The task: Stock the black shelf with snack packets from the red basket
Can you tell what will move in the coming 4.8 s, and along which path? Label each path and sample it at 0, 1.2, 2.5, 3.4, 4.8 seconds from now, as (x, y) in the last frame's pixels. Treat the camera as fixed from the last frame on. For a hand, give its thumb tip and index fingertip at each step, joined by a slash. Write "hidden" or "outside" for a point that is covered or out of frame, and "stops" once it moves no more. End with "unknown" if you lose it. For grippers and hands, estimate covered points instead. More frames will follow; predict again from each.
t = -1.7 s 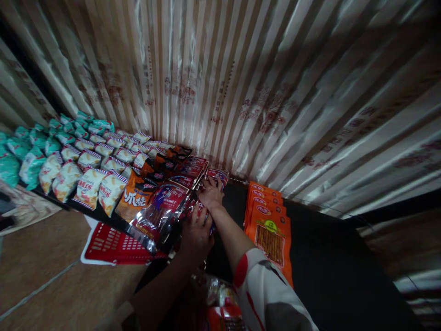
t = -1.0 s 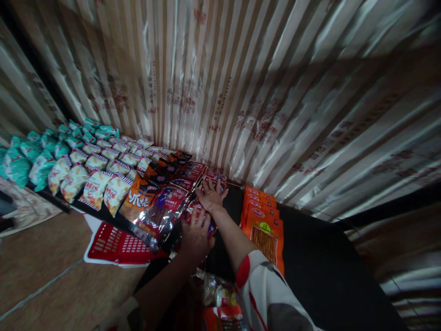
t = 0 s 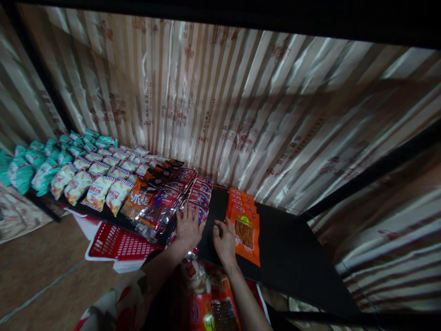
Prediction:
orange snack stick packet: (245, 234) (245, 234) (243, 235) (247, 246) (258, 253)
left hand: (203, 221)/(198, 207) (182, 249)/(180, 233) (231, 239)/(230, 227) (238, 237)/(236, 224) (247, 253)/(248, 236)
right hand: (216, 227)/(215, 221) (194, 234)/(197, 224) (258, 232)/(265, 230) (258, 230)/(266, 227) (280, 240)/(279, 241)

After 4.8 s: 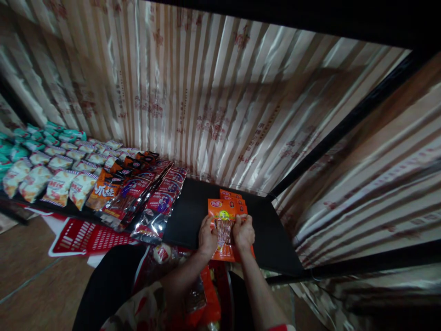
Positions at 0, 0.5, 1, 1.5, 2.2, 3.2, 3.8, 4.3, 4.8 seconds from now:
orange snack stick packet: (223, 230) (201, 209) (198, 197) (197, 187) stops
orange snack stick packet: (241, 221) (241, 221) (241, 221) (241, 221) (241, 221) (241, 221) (241, 221) (241, 221) (234, 227)
left hand: (211, 231)/(214, 216) (190, 211)/(194, 196) (191, 200)/(193, 190) (197, 194)/(195, 187) (195, 192)/(194, 186) (193, 193)/(193, 187) (192, 193)/(193, 187) (198, 193)/(199, 187) (225, 222)/(222, 218)
right hand: (240, 216)/(240, 218) (211, 206)/(216, 203) (207, 201)/(207, 196) (205, 193)/(206, 190) (204, 190)/(204, 187) (202, 191)/(202, 187) (202, 191)/(202, 187) (208, 192)/(209, 188) (245, 218)/(255, 217)

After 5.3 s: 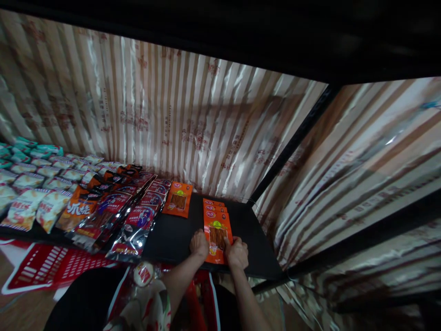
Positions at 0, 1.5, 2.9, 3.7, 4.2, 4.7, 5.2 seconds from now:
orange snack stick packet: (217, 237) (181, 213) (176, 205) stops
orange snack stick packet: (216, 211) (216, 211) (216, 211) (216, 211) (216, 211) (216, 211) (216, 228)
left hand: (204, 241)/(204, 236) (172, 218)/(172, 211) (178, 212)/(176, 203) (178, 213)/(176, 202) (177, 212)/(175, 202) (179, 212)/(176, 201) (202, 234)/(205, 229)
right hand: (229, 237)/(232, 240) (193, 216)/(194, 215) (188, 206)/(189, 203) (187, 205)/(188, 203) (187, 205)/(188, 204) (188, 204)/(189, 202) (221, 224)/(228, 221)

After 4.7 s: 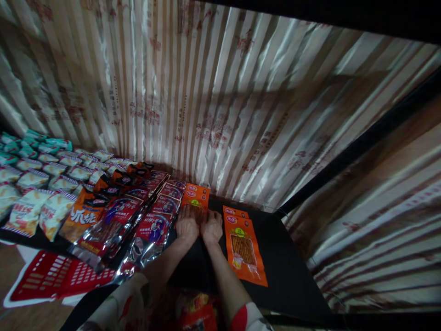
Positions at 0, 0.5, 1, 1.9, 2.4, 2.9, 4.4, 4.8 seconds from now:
orange snack stick packet: (243, 249) (240, 246) (243, 251) (245, 261) (217, 244) (198, 232) (192, 218) (192, 219)
left hand: (195, 223)/(191, 209) (226, 256)/(228, 247) (235, 269)/(231, 254) (238, 273)/(236, 273) (204, 242)/(204, 245) unknown
right hand: (207, 214)/(207, 211) (248, 242)/(256, 239) (255, 262)/(262, 256) (269, 267)/(266, 266) (231, 243)/(235, 242) (213, 234)/(213, 232) (204, 218)/(208, 215) (204, 218)/(208, 215)

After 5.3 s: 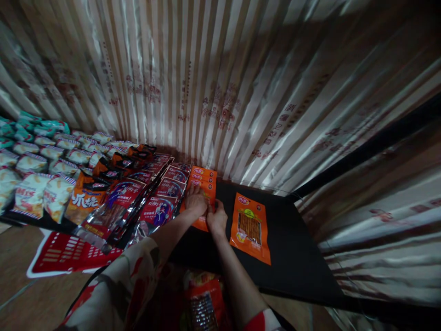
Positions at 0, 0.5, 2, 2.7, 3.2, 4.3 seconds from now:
right hand: (212, 205)/(216, 200) (211, 204)/(215, 200) (218, 198)/(221, 195) (218, 185)/(217, 182) (214, 185)/(215, 181) (214, 205)/(210, 200)

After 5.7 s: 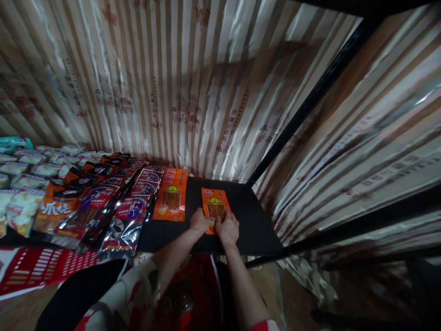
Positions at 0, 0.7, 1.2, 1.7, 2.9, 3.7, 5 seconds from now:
orange snack stick packet: (216, 211) (211, 229) (198, 247) (196, 256) (174, 230) (170, 214) (169, 206)
left hand: (208, 218)/(204, 212) (207, 239)/(207, 239) (196, 260)/(193, 256) (190, 264)/(187, 260) (162, 242)/(161, 232) (164, 235)/(163, 220) (175, 201)/(175, 195)
right hand: (221, 218)/(227, 211) (219, 243)/(221, 236) (215, 245)/(218, 238) (204, 249)/(202, 246) (183, 226)/(182, 226) (179, 212)/(181, 209) (177, 202)/(185, 195)

